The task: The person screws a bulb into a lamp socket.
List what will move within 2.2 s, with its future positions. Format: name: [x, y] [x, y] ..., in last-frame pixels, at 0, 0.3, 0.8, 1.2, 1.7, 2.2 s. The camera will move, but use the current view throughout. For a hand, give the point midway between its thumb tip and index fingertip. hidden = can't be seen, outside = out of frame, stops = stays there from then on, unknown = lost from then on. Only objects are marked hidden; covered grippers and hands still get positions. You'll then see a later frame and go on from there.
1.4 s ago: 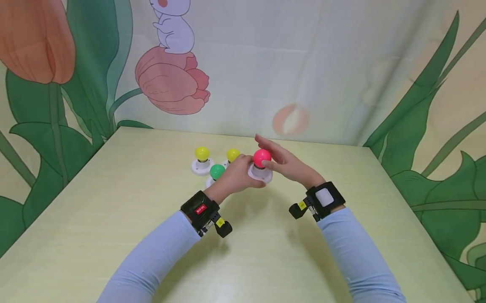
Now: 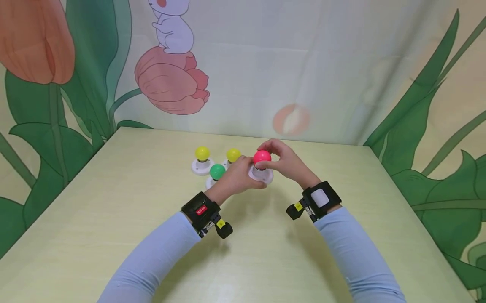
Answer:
right hand: [251, 156] [252, 154] [250, 157] [251, 157] [250, 156] [265, 144]

